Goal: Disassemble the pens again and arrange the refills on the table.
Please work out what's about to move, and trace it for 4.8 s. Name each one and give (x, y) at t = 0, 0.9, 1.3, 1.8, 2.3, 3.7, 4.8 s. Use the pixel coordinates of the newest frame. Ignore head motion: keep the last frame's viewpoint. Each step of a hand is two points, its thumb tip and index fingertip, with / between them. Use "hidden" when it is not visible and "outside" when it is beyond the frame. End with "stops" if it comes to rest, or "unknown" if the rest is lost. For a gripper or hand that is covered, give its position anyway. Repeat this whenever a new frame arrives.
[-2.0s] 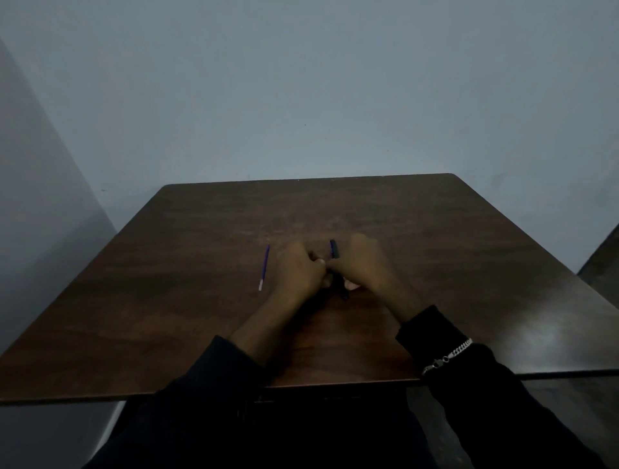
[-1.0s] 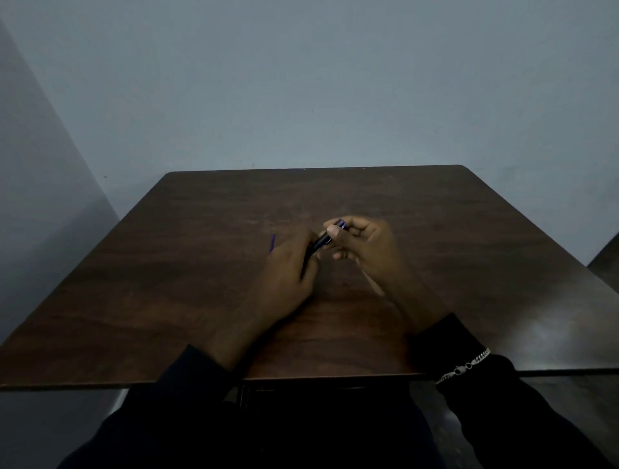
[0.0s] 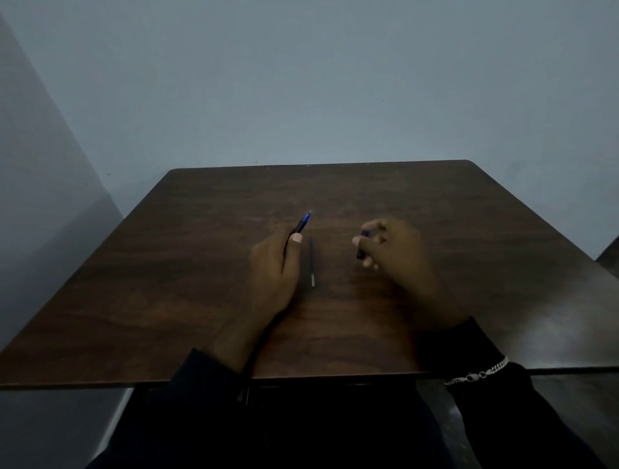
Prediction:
dark pen barrel: (289, 244) (299, 252) (303, 253) (313, 255) stops
dark pen cap with blue clip: (363, 245) (364, 265) stops
pen grip section with blue tip: (303, 221) (319, 232) (323, 234) (331, 247) (336, 239) (339, 241) (335, 245)
left hand: (292, 231)/(296, 253) (305, 244)/(306, 263) (310, 244)/(311, 259) (319, 255)/(325, 246) (320, 250)/(319, 260) stops
right hand: (357, 237)/(364, 229) (367, 238)/(364, 254) (354, 194)/(349, 219) (329, 230)/(345, 254) (338, 244)/(330, 238) (333, 239)/(332, 242) (333, 238)/(331, 240)

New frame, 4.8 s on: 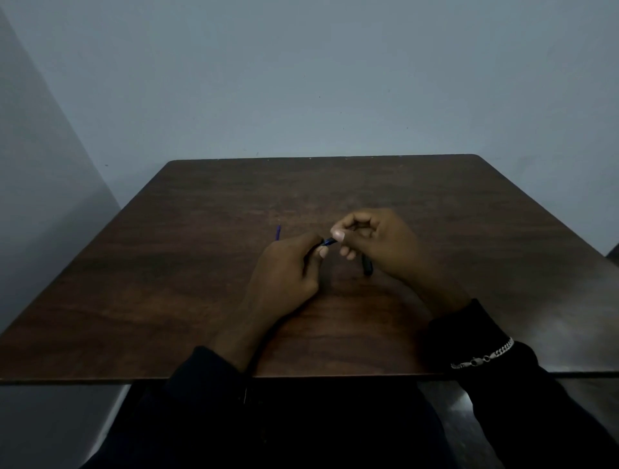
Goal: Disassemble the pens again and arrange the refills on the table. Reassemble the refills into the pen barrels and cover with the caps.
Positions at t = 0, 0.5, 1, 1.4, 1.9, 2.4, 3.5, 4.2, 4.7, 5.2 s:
dark pen barrel: (312, 252) (306, 252) (306, 251) (305, 251) (301, 249) (290, 244) (218, 233) (216, 235) (236, 228) (257, 229)
pen grip section with blue tip: (338, 238) (351, 222) (388, 222) (378, 254) (376, 265) stops
blue pen refill: hidden (333, 233) (333, 230) (332, 231) (328, 227) (314, 219) (258, 251) stops
blue pen refill: (310, 270) (310, 270) (310, 270) (310, 270) (310, 270) (310, 270) hidden hidden (301, 260) (319, 266)
left hand: (323, 246)/(324, 258) (320, 238)/(324, 248) (317, 237)/(318, 251) (317, 237)/(318, 251) (312, 233)/(315, 248) (304, 229)/(310, 242) (227, 215)/(233, 234) (228, 216)/(236, 233) (229, 224)/(240, 244) (252, 225)/(258, 245)
right hand: (335, 231)/(333, 233) (350, 224)/(340, 217) (387, 224)/(396, 230) (382, 249)/(386, 253) (390, 240)/(389, 249) (319, 222)/(320, 224) (257, 224)/(260, 220) (254, 220)/(257, 218) (305, 233)/(311, 235) (311, 238)/(311, 239)

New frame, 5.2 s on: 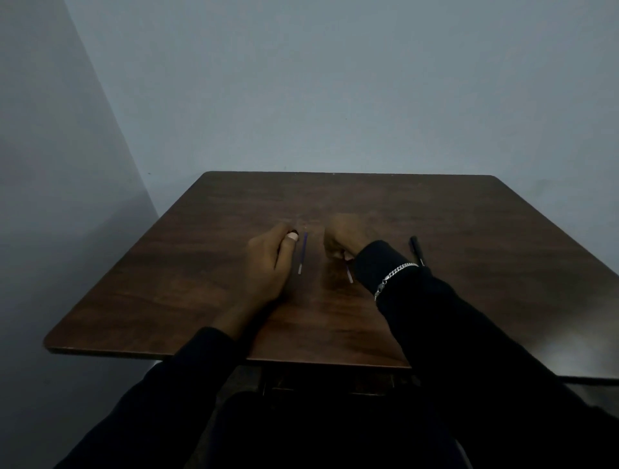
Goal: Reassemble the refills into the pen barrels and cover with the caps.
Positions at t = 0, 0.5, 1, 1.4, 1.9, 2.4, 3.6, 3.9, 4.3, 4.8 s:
dark pen barrel: (291, 233) (332, 245) (341, 256) stops
pen grip section with blue tip: (397, 270) (397, 270) (397, 270) (397, 270) (397, 270) (397, 270) (398, 267) (391, 246) (381, 214) (380, 214)
blue pen refill: (347, 266) (376, 214) (391, 213) (386, 211) (363, 230) stops
left hand: (287, 229)/(292, 248) (339, 236)/(348, 251) (350, 251)/(351, 265) (347, 250)/(353, 264) (344, 245)/(350, 254) (347, 245)/(352, 256) (348, 246)/(352, 256) (347, 245)/(353, 254) (346, 245)/(349, 255) (345, 246)/(348, 259)
right hand: (335, 245)/(337, 246) (375, 211)/(370, 209) (387, 206)/(383, 201) (381, 209)/(379, 204) (359, 232)/(354, 215) (375, 220)/(369, 217) (395, 284)/(400, 263) (398, 245)/(395, 238) (387, 225)/(379, 212) (385, 215)/(381, 207)

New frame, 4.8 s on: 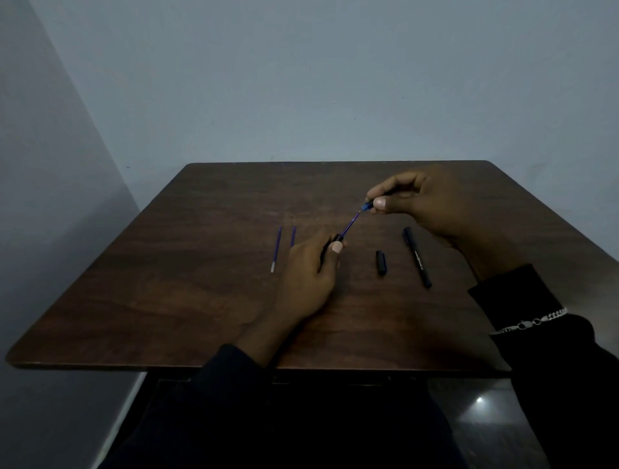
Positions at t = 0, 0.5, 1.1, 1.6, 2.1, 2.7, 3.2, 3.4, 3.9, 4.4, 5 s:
pen grip section with blue tip: (370, 204) (366, 215) (352, 232) (351, 234) (357, 238) (352, 235) (352, 236) (354, 228) (352, 234) (358, 230) (339, 221)
left hand: (335, 240)/(338, 253) (338, 244)/(344, 253) (338, 244)/(343, 253) (339, 246)/(344, 255) (343, 247)/(345, 256) (340, 244)/(341, 257) (342, 245)/(343, 255) (338, 244)/(340, 258) (339, 244)/(338, 258) (340, 246)/(344, 253) (327, 239)/(324, 256)
right hand: (376, 205)/(372, 197) (369, 214)/(361, 208) (355, 231)/(349, 227) (339, 223)/(355, 234) (342, 217)/(359, 236) (342, 211)/(360, 237) (344, 215)/(370, 242) (350, 228)/(347, 224) (350, 221)/(351, 226) (351, 229)/(353, 235) (371, 217)/(384, 234)

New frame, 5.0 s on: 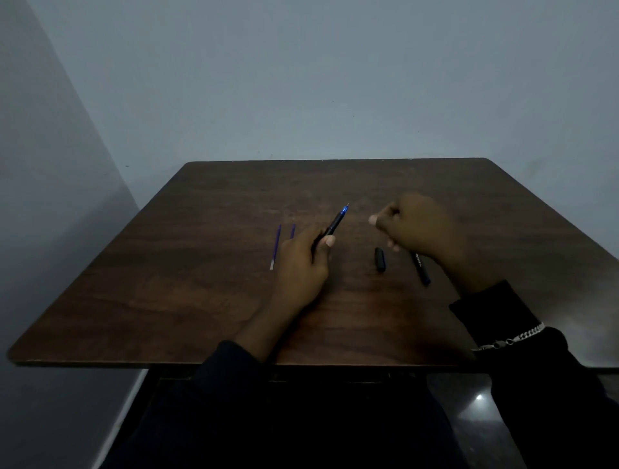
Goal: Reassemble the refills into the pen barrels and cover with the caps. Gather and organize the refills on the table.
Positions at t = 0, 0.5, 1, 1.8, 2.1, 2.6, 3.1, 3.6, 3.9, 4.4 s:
dark pen barrel: (317, 243) (322, 243) (328, 248) (327, 244) (326, 245) (329, 246) (361, 268) (390, 254) hidden hidden
dark pen cap with blue clip: (380, 259) (361, 236) (366, 196) (344, 217) (344, 219) (340, 218) (356, 223) (387, 228) (388, 231) (391, 232)
left hand: (327, 235)/(324, 252) (329, 236)/(335, 242) (335, 240)/(339, 248) (335, 238)/(341, 241) (334, 239)/(340, 243) (334, 237)/(342, 248) (362, 238)/(356, 260) (389, 243)/(382, 249) (380, 237)/(381, 244) (390, 244)/(383, 251)
right hand: (371, 214)/(384, 231) (364, 232)/(359, 226) (368, 195)/(368, 180) (349, 213)/(349, 202) (352, 217)/(349, 202) (351, 221)/(344, 203) (369, 231)/(363, 210) (388, 262)/(398, 261) (398, 261)/(391, 240) (402, 262)/(393, 240)

